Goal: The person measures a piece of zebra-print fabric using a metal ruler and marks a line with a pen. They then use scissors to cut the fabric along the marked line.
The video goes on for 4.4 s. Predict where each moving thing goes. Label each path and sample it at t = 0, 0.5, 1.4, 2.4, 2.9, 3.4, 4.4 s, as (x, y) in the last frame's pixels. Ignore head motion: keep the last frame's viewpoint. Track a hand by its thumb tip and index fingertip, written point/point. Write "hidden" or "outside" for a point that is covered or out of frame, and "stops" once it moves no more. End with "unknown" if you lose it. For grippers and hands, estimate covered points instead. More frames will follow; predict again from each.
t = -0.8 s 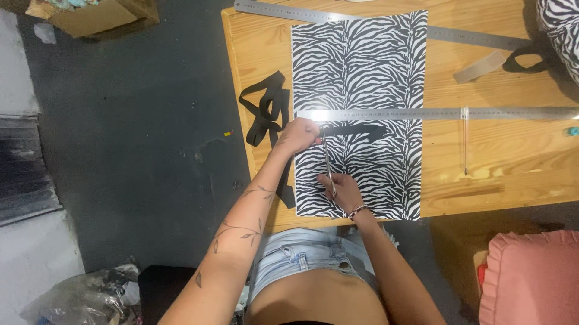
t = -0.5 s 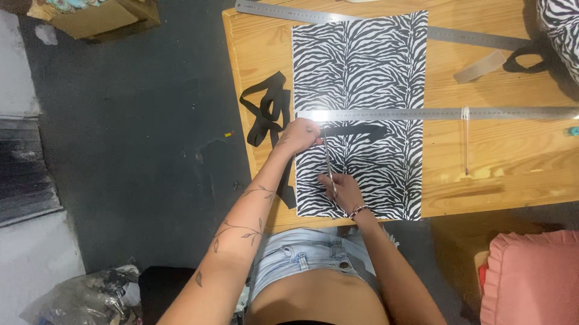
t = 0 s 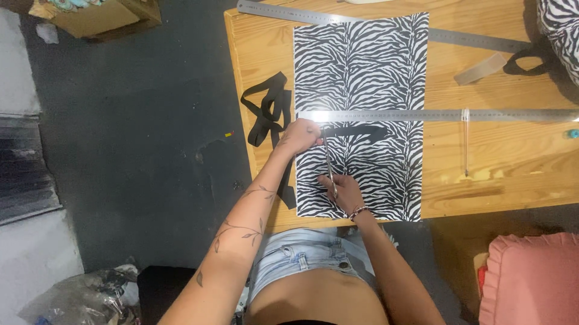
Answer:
metal scissors: (330, 171) (330, 166) (471, 145) (509, 153) stops
long black ribbon: (271, 118) (270, 118) (279, 120) (275, 65) (285, 71) stops
short black ribbon piece: (355, 132) (355, 132) (355, 132) (355, 132) (364, 135) (363, 132) (367, 130)
left hand: (320, 136)/(326, 134) (321, 135)/(325, 133) (279, 100)/(265, 82) (258, 64)/(262, 44) (364, 145)/(369, 132) (381, 163)/(376, 139) (379, 167)/(374, 140)
right hand: (317, 175)/(331, 196) (316, 170)/(329, 190) (459, 164)/(473, 163) (433, 159)/(433, 154) (385, 143)/(387, 134) (387, 142)/(393, 138) (435, 156)/(430, 148)

